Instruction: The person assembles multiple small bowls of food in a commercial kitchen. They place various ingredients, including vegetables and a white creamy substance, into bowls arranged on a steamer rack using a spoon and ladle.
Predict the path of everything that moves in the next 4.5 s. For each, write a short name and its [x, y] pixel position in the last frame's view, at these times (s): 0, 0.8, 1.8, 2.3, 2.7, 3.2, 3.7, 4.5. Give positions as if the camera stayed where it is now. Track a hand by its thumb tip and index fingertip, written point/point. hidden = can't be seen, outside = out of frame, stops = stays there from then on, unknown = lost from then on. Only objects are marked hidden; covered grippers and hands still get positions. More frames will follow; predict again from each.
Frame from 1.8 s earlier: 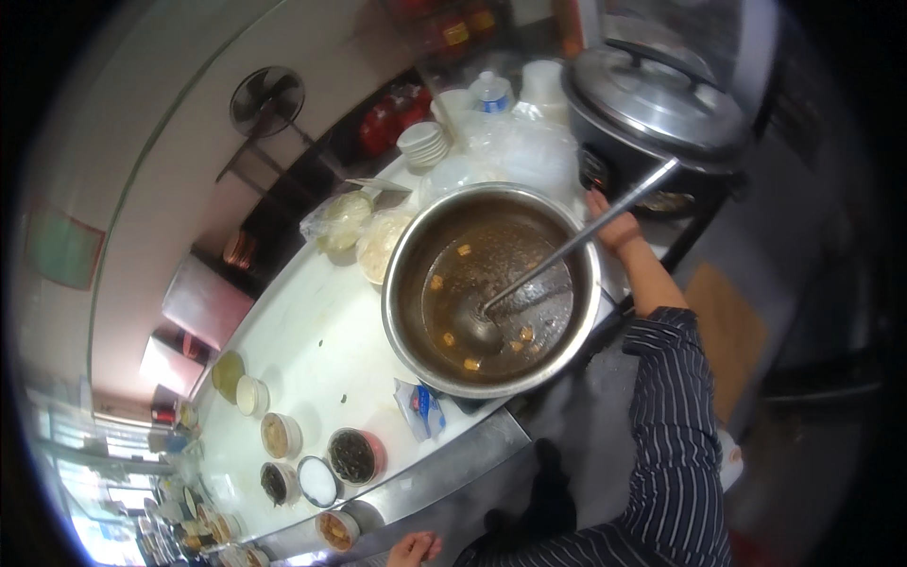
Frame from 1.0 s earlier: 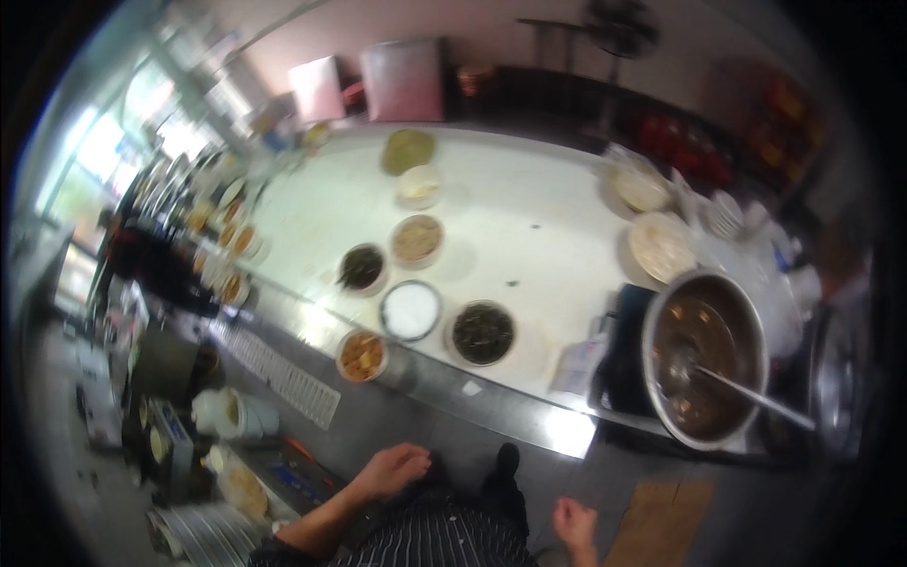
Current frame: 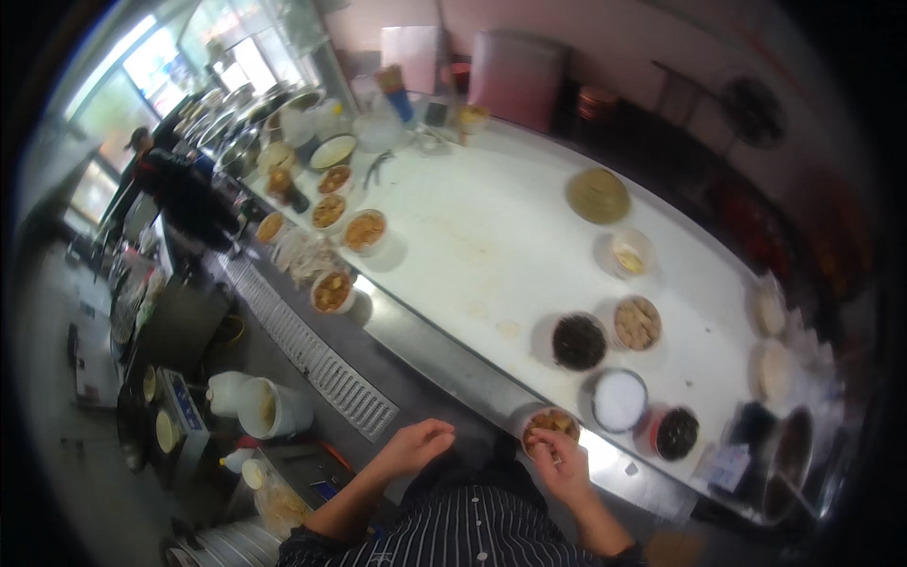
small bowl of yellow food chunks: [472, 118] [472, 118] [521, 132] [345, 233] [182, 489] [141, 540] [166, 557] [167, 561]
left hand: [450, 439]/[449, 430] [333, 355]/[338, 358] [300, 349]/[304, 354] [308, 335]/[310, 321] [207, 505]/[200, 492] outside outside outside
right hand: [539, 447]/[537, 436] [502, 171]/[502, 172] [532, 143]/[534, 147] [380, 236]/[382, 230] [215, 458]/[210, 459] [135, 514]/[143, 517] [162, 535]/[171, 539] [217, 424]/[225, 426]

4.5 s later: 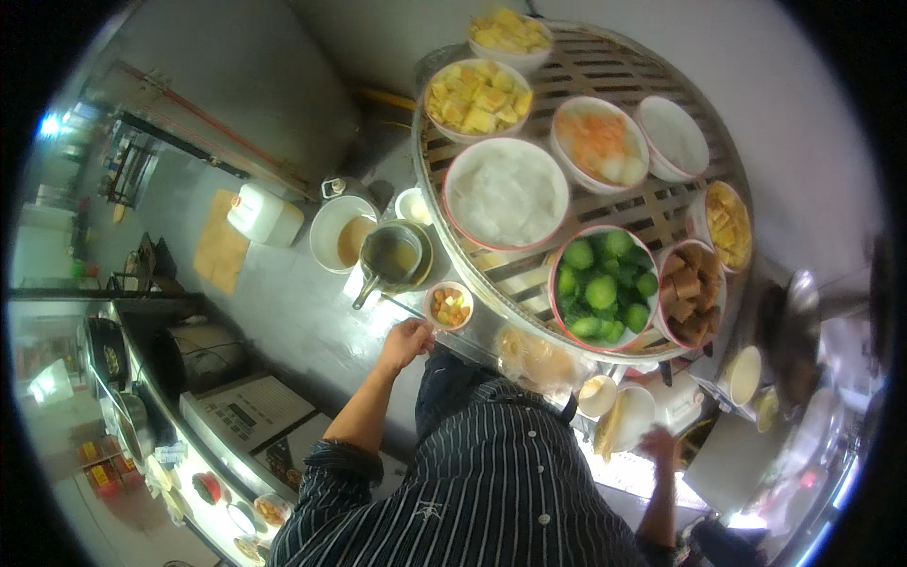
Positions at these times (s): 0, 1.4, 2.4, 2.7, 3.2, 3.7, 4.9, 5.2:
large metal basin of white paste: hidden [478, 100] [314, 257] [304, 278] [274, 273] [266, 272] [267, 284] [271, 279]
long metal spoon: hidden hidden [230, 291] [272, 308] [290, 278] [300, 274] [255, 330] [330, 247]
left hand: [426, 325]/[429, 330] [439, 123]/[437, 130] [257, 297]/[257, 311] [257, 321]/[260, 334] [238, 330]/[246, 339] [232, 330]/[238, 343] [237, 329]/[241, 339] [236, 325]/[241, 334]
right hand: [658, 431]/[650, 427] [512, 418]/[503, 424] [229, 297]/[219, 279] [278, 310]/[282, 299] [306, 284]/[303, 272] [299, 272]/[299, 251] [264, 346]/[268, 330] [342, 254]/[356, 245]

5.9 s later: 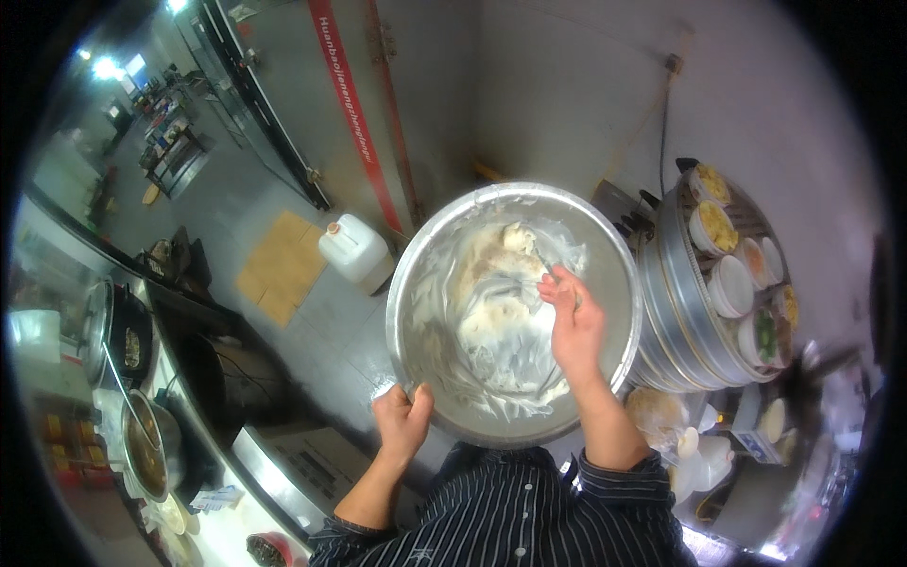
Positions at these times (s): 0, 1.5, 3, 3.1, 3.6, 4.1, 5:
large metal basin of white paste: [513, 313] [507, 310] [605, 191] [608, 192] [630, 175] stops
long metal spoon: [540, 259] [519, 397] [688, 297] [688, 296] [708, 257] [753, 186] [753, 171]
left hand: [425, 387]/[418, 399] [422, 364]/[419, 374] [584, 199]/[577, 209] [587, 200]/[579, 209] [602, 173]/[604, 178] [718, 169]/[742, 155] [710, 180]/[722, 169]
right hand: [562, 284]/[554, 269] [563, 399]/[545, 399] [733, 326]/[714, 324] [733, 324]/[714, 322] [757, 281]/[738, 277] [785, 212]/[773, 203] [775, 192]/[766, 187]

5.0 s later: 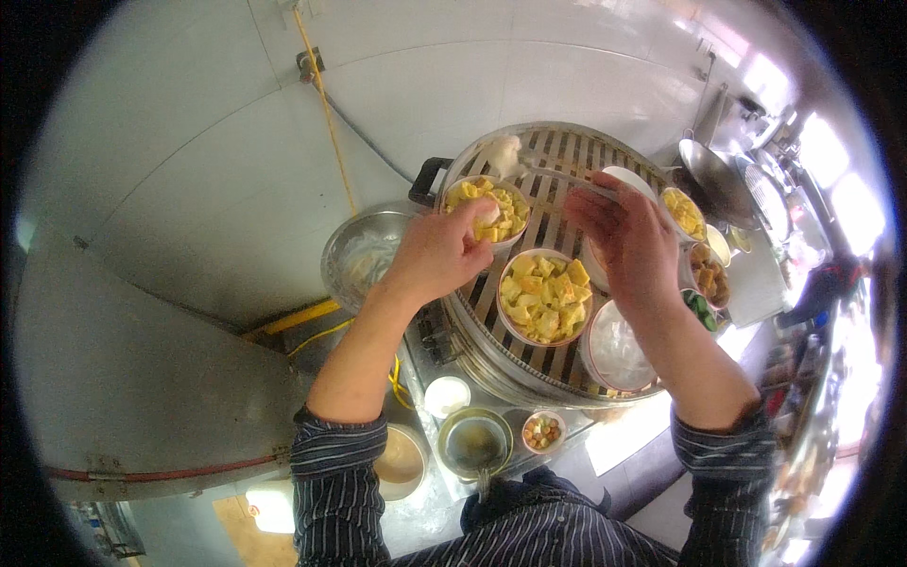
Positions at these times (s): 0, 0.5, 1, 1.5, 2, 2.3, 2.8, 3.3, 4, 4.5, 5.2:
long metal spoon: [553, 173] [564, 192] [580, 210] [603, 255] [603, 269] [621, 269] [629, 288] [651, 300] [687, 267] [698, 254] [715, 262]
left hand: [487, 246]/[490, 202] [462, 273]/[459, 216] [476, 257]/[473, 209] [524, 290]/[543, 221] [527, 323]/[545, 272] [525, 356]/[537, 296] [520, 372]/[532, 319] [575, 327]/[606, 256] [635, 317]/[627, 265] [614, 311]/[599, 270] [616, 267]/[609, 254]
right hand: [625, 186]/[596, 180] [648, 208]/[617, 199] [659, 226]/[629, 217] [679, 280]/[643, 268] [687, 295]/[653, 279] [699, 305]/[668, 285] [706, 327]/[676, 307] [716, 336]/[684, 317] [730, 293]/[703, 279] [747, 288]/[717, 273] [757, 295]/[729, 279]

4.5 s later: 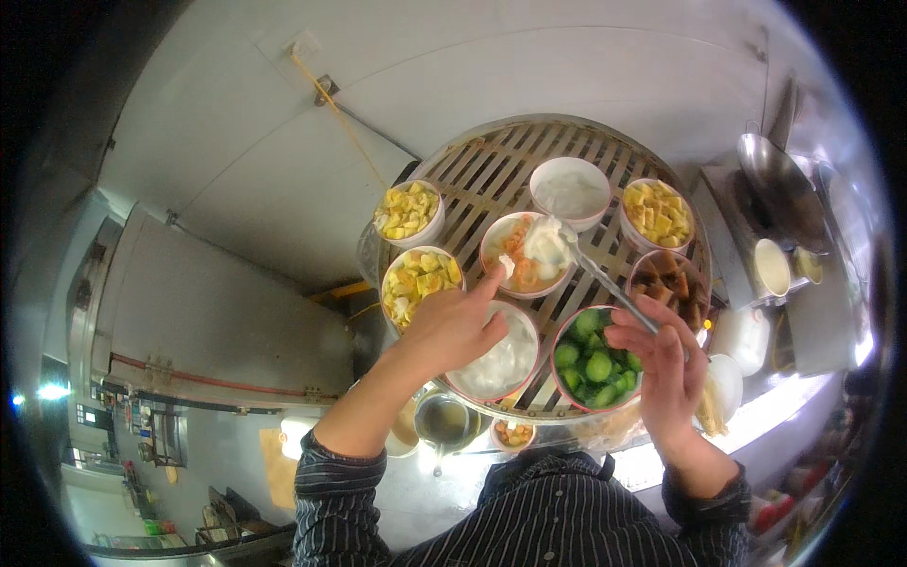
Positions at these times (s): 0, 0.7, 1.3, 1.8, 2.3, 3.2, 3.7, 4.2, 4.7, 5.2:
long metal spoon: [591, 268] [624, 281] [630, 277] [613, 287] [575, 322] [546, 336] [545, 356] [572, 380] [638, 271] [663, 154]
left hand: [500, 320]/[499, 276] [509, 275]/[514, 260] [523, 308]/[542, 283] [497, 332]/[507, 274] [487, 347]/[501, 285] [475, 413]/[476, 365] [459, 416]/[460, 381] [495, 385]/[512, 315] [561, 297]/[572, 242] [572, 218]/[565, 192]
right hand: [673, 330]/[642, 299] [700, 345]/[666, 311] [703, 332]/[668, 303] [691, 333]/[656, 308] [653, 370]/[619, 339] [625, 388]/[594, 356] [621, 420]/[598, 382] [632, 442]/[610, 399] [699, 323]/[669, 286] [717, 187]/[685, 173]

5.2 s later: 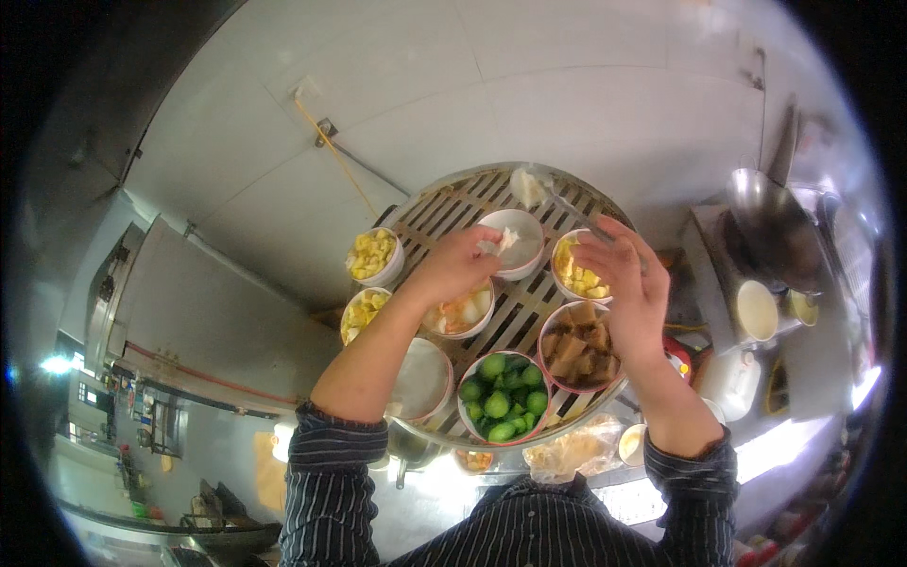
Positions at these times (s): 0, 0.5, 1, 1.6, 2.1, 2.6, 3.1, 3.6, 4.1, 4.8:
long metal spoon: [568, 207] [595, 246] [624, 257] [633, 262] [651, 270] [645, 286] [625, 304] [632, 303] [639, 320] [581, 375]
left hand: [496, 268]/[498, 242] [492, 282]/[496, 257] [551, 275]/[570, 219] [571, 280]/[576, 238] [562, 318]/[574, 284] [563, 305]/[581, 263] [564, 330]/[582, 261] [557, 369]/[577, 331] [561, 420]/[566, 388] [505, 398]/[497, 320]
right hand: [624, 236]/[598, 223] [653, 282]/[625, 262] [680, 293]/[652, 271] [674, 304]/[653, 280] [690, 319]/[672, 294] [693, 335]/[669, 309] [669, 369]/[649, 336] [677, 365]/[658, 335] [684, 383]/[666, 351] [610, 449]/[606, 433]

